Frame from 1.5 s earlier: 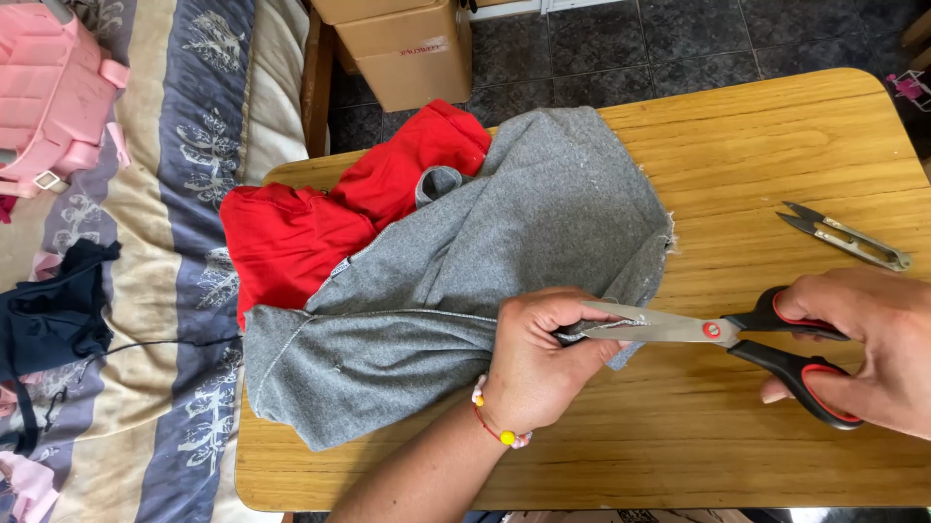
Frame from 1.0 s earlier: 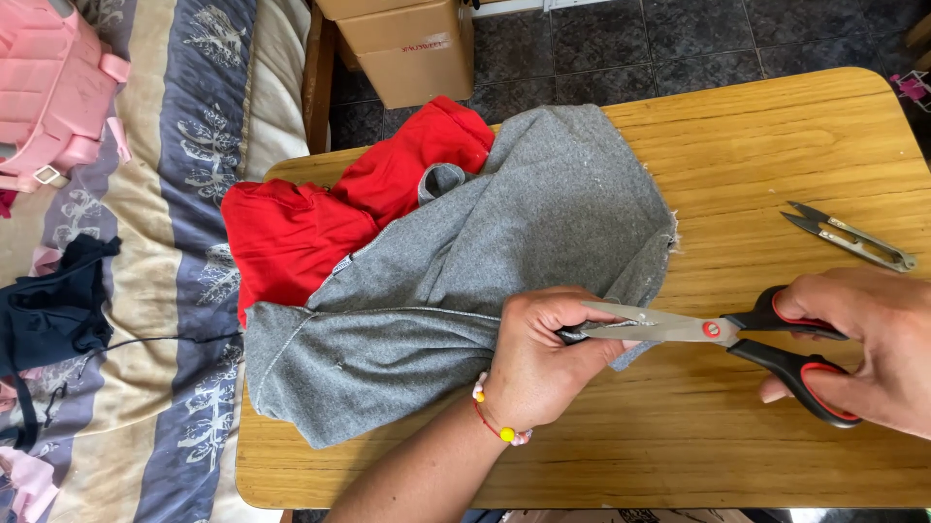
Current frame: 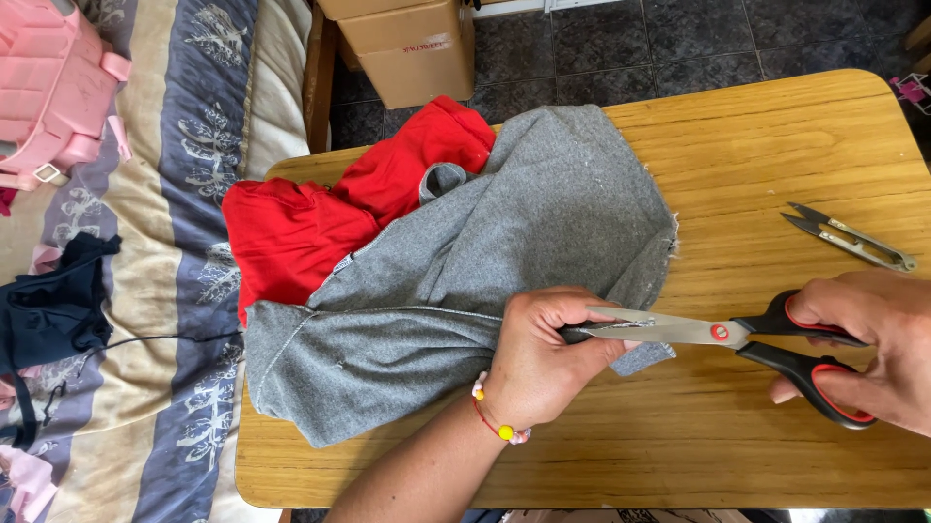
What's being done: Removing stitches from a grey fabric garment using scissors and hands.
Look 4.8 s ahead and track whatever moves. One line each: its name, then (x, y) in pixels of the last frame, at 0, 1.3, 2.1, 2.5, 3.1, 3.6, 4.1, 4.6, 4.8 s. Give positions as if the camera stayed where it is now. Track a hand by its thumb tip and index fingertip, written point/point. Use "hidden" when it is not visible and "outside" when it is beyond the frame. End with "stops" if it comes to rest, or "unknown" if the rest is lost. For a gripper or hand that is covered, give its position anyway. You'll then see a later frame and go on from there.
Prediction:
large scissors with black and red handles: (727, 334) (777, 315) (753, 330) (741, 330) (727, 328) (724, 334) (721, 335) (730, 335) (722, 338)
left hand: (639, 338)/(638, 326) (600, 320)/(602, 323) (650, 342)/(649, 320) (633, 327)/(638, 313) (633, 335)/(641, 317) (632, 343)/(640, 319) (638, 343)/(636, 322) (641, 336)/(633, 320) (645, 343)/(637, 325)
right hand: (781, 391)/(797, 334) (842, 362)/(863, 334) (822, 361)/(840, 341) (795, 375)/(820, 340) (763, 386)/(784, 309) (742, 411)/(776, 331) (741, 403)/(780, 339) (746, 393)/(808, 347) (740, 401)/(770, 329)

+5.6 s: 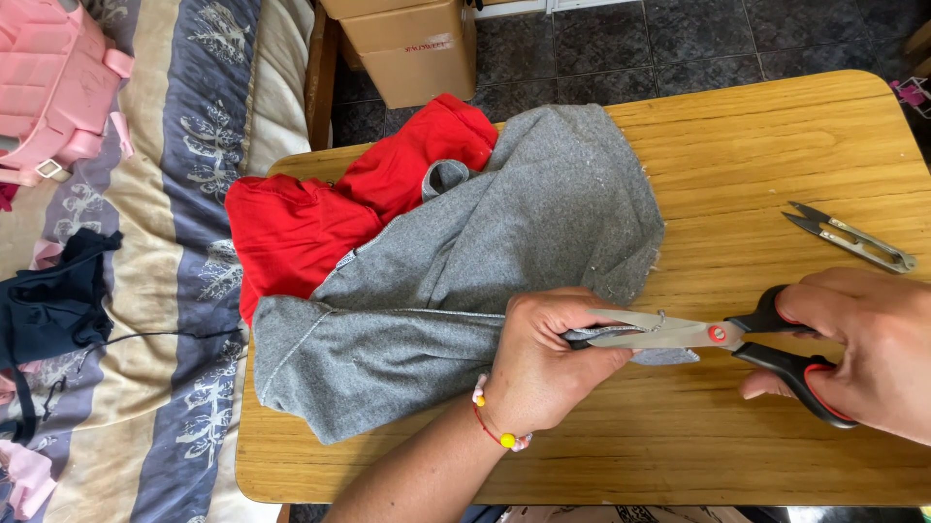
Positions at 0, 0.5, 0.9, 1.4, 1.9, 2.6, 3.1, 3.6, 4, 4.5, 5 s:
large scissors with black and red handles: (724, 336) (734, 333) (726, 336) (774, 297) (683, 229) (744, 225) (713, 253) (693, 284) (713, 327) (713, 323) (706, 324)
left hand: (635, 344)/(644, 325) (633, 335)/(639, 328) (633, 345)/(643, 329) (638, 333)/(639, 325) (636, 323)/(635, 316) (577, 295)/(598, 293) (628, 312)/(637, 309) (635, 324)/(636, 313) (633, 322)/(632, 320) (636, 334)/(632, 330) (633, 332)/(628, 322)
right hand: (738, 391)/(776, 324) (744, 387)/(805, 341) (740, 391)/(777, 331) (769, 385)/(822, 340) (642, 326)/(649, 309) (685, 313)/(695, 298) (658, 326)/(669, 306) (677, 354)/(696, 299) (726, 388)/(761, 311) (727, 370)/(771, 314) (715, 380)/(755, 313)

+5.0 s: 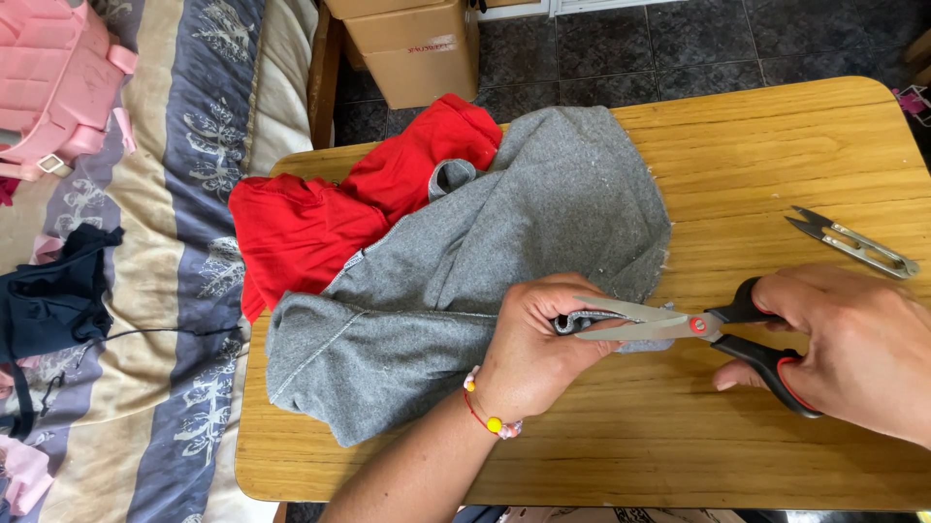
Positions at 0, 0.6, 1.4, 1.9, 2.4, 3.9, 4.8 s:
left hand: (632, 334)/(628, 324) (630, 339)/(630, 329) (640, 339)/(631, 339) (633, 337)/(630, 333) (643, 344)/(636, 342) (628, 337)/(634, 323) (638, 337)/(634, 336)
right hand: (713, 383)/(753, 317) (715, 372)/(758, 315) (718, 367)/(762, 310) (725, 362)/(768, 314) (719, 365)/(762, 314) (725, 373)/(759, 330) (724, 358)/(794, 338)

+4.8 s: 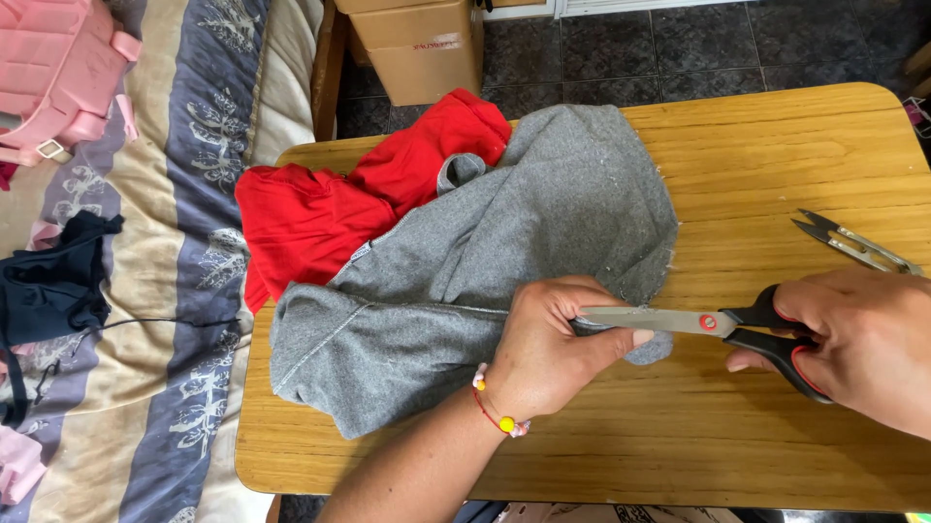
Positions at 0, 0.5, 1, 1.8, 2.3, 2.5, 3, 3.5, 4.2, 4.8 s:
large scissors with black and red handles: (716, 324) (716, 327) (718, 326) (740, 271) (790, 225) (796, 228) (788, 255) (744, 282) (728, 317) (727, 317)
left hand: (648, 334)/(643, 333) (655, 342)/(647, 343) (656, 343)/(646, 342) (660, 338)/(662, 330) (586, 335)/(584, 333) (573, 297)/(575, 299) (647, 308)/(656, 289) (653, 322)/(657, 306) (640, 318)/(647, 308) (644, 326)/(645, 313)
right hand: (730, 358)/(799, 339) (731, 357)/(780, 336) (740, 349)/(768, 334) (703, 365)/(686, 309) (705, 309)/(720, 297) (709, 309)/(722, 292) (695, 308)/(709, 291) (670, 330)/(680, 313) (739, 368)/(775, 308) (734, 363)/(783, 324)

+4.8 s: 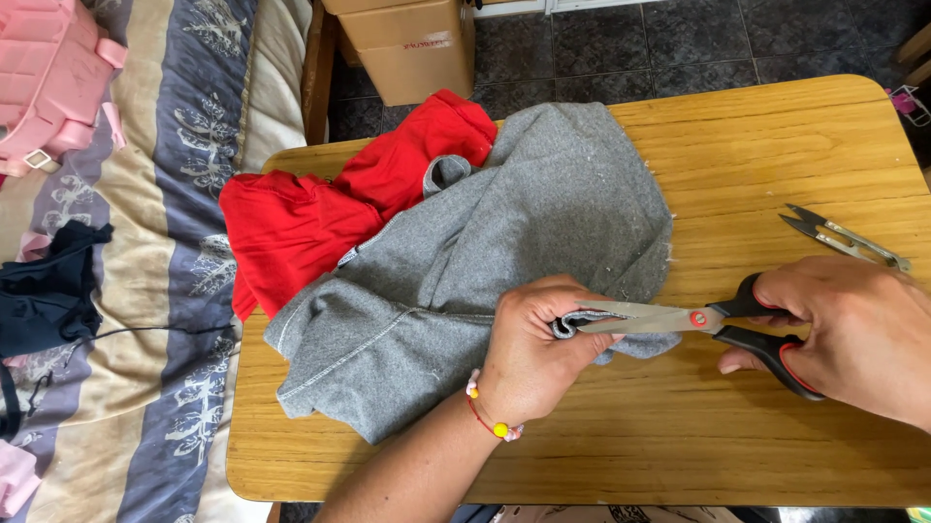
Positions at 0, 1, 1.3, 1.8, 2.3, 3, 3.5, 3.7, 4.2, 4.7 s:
grey fabric garment: (476, 263) (475, 264) (476, 265) (473, 265) (421, 291) (470, 261) stops
large scissors with black and red handles: (706, 320) (710, 320) (704, 325) (701, 325) (631, 231) (692, 227) stops
small metal thread snips: (847, 240) (847, 240) (847, 240) (847, 240) (847, 240) (844, 195) (660, 319) stops
left hand: (625, 329)/(625, 316) (626, 333)/(624, 324) (624, 333)/(624, 327) (629, 329)/(624, 322) (571, 344)/(570, 335) (628, 329)/(631, 317) (632, 332)/(631, 322) stops
right hand: (718, 363)/(766, 323) (723, 366)/(775, 318) (719, 376)/(756, 315) (715, 364)/(787, 342) (705, 274)/(698, 251) (867, 211)/(852, 192) (671, 342)/(655, 291) stops

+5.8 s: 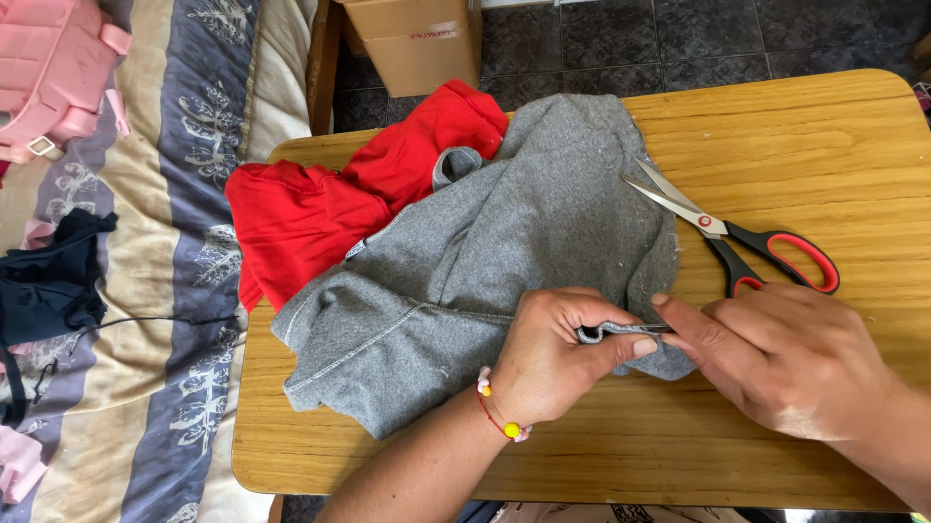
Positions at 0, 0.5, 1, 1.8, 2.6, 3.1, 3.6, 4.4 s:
small metal thread snips: (659, 330) (674, 324) (674, 326) (662, 334) (682, 324) (677, 330) (674, 335) (675, 326)
right hand: (677, 330)/(660, 301) (682, 338)/(679, 295) (679, 338)/(679, 296) (671, 346)/(660, 302) (682, 336)/(685, 295) (677, 340)/(675, 298) stops

